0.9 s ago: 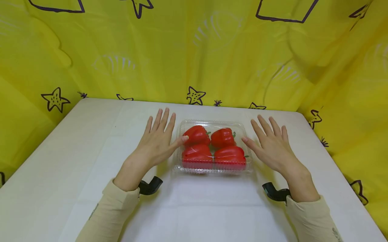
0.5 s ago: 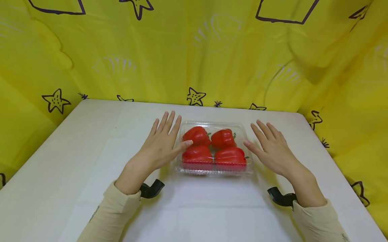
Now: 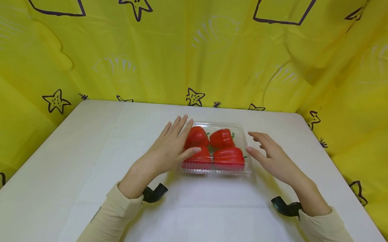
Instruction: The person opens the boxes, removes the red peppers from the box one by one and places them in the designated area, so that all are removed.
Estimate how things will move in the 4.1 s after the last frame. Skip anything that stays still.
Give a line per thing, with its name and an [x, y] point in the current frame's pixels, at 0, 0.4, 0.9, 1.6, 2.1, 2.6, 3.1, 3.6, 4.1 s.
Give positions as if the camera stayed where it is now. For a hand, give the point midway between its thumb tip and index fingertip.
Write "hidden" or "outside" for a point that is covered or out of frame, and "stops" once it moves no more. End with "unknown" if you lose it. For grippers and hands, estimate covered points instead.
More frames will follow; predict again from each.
left hand: [198, 136] [214, 145] [234, 160] [255, 168] [255, 169] [255, 167] [256, 165] [256, 165] [247, 162]
right hand: [251, 141] [253, 147] [254, 149] [250, 154] [254, 158] [254, 160] [252, 159] [252, 155] [251, 153]

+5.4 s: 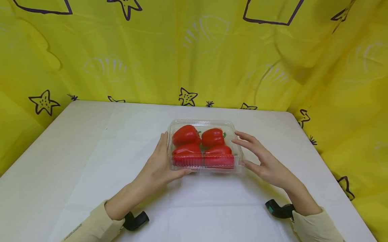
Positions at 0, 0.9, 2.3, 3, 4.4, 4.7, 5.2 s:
left hand: [183, 150] [176, 149] [174, 149] [180, 149] [181, 159] [182, 159] unknown
right hand: [239, 153] [239, 154] [241, 147] [245, 122] [240, 120] [239, 123] [236, 125]

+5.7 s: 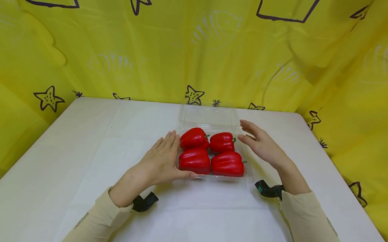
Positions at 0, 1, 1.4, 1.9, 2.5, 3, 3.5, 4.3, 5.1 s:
red bell pepper: [228, 164] [228, 164] [228, 164] [228, 165] [227, 164] [229, 162] [229, 158] [231, 155] [243, 143]
right hand: [242, 128] [226, 151] [222, 163] [222, 168] [224, 167] [227, 162] [224, 151] [230, 152] [242, 140]

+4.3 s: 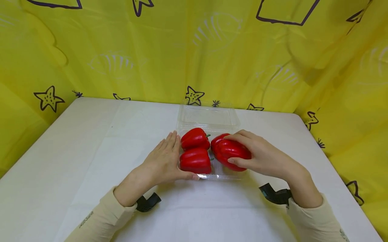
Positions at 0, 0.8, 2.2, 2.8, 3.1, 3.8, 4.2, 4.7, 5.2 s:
red bell pepper: [233, 154] [245, 141] [260, 135] stops
right hand: [230, 151] [242, 140] [257, 134] [258, 136] [256, 136] [254, 132] [244, 130] [225, 144] [220, 152]

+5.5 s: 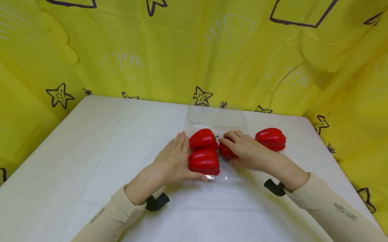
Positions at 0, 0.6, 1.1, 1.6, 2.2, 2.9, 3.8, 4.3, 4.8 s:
red bell pepper: [232, 149] [233, 149] [233, 148] [235, 146] [243, 139] [256, 133] [279, 128] [288, 129] [297, 131]
right hand: [228, 154] [229, 154] [229, 152] [232, 147] [240, 140] [254, 133] [277, 129] [286, 131] [296, 131]

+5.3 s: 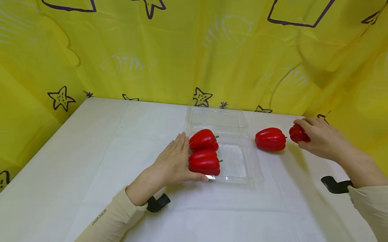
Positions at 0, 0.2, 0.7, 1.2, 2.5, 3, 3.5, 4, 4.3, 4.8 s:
red bell pepper: [302, 133] [302, 134] [302, 139] stops
right hand: [300, 134] [300, 135] [296, 139] [295, 141] [284, 129] [262, 131] [245, 137] [229, 144] [218, 153] [208, 161]

